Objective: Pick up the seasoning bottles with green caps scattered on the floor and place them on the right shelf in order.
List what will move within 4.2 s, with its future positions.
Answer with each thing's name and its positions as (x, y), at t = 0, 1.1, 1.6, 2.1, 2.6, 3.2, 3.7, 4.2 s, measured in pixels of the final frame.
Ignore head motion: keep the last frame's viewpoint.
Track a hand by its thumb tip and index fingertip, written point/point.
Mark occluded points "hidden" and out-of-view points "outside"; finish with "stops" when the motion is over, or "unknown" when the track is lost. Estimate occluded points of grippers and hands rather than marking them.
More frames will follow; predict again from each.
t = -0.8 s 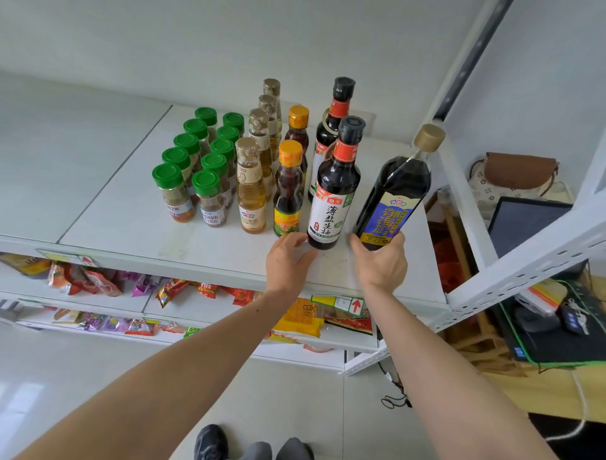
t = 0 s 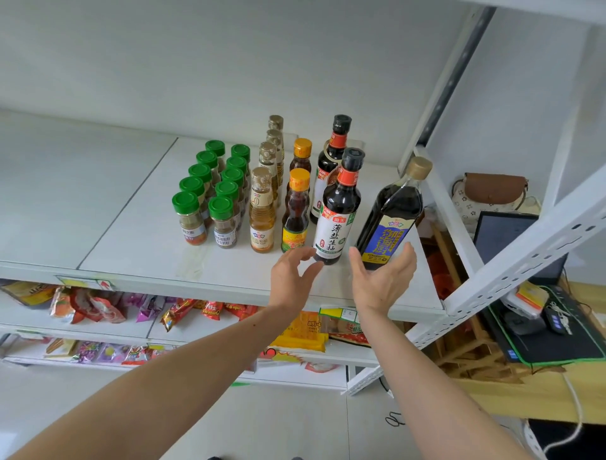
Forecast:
left hand: (318, 262)/(313, 250) (268, 155)/(265, 132) (275, 156)/(268, 154) (276, 162)/(270, 149) (272, 158)/(263, 145) (264, 144)/(256, 137) (267, 140)/(259, 133) (266, 137)/(258, 130)
right hand: (352, 247)/(404, 245) (291, 117)/(296, 107) (268, 125)/(281, 125) (266, 138)/(279, 132) (269, 141)/(277, 136) (270, 132)/(285, 126) (289, 154)/(297, 136) (296, 153)/(298, 136)

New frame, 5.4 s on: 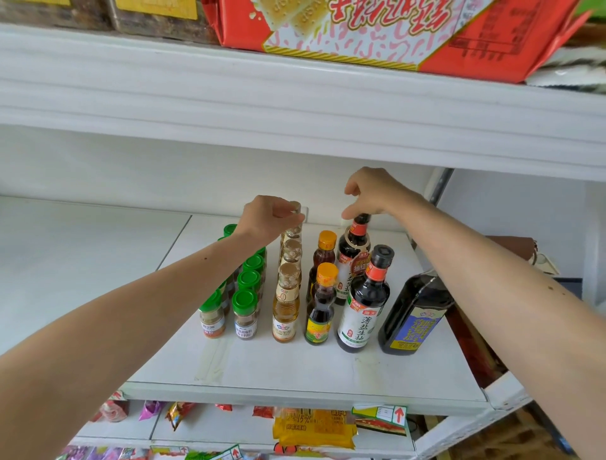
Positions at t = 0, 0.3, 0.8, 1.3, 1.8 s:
soy sauce bottle with neck tag: (352, 254) (355, 256) (365, 251) stops
left hand: (303, 216)/(295, 207) (327, 221)/(324, 213) (333, 232)/(331, 228) (334, 233)/(331, 228) (331, 230)/(324, 222)
right hand: (343, 215)/(347, 191) (357, 225)/(357, 214) (369, 224)/(370, 214) (366, 225)/(370, 218) (357, 215)/(370, 207)

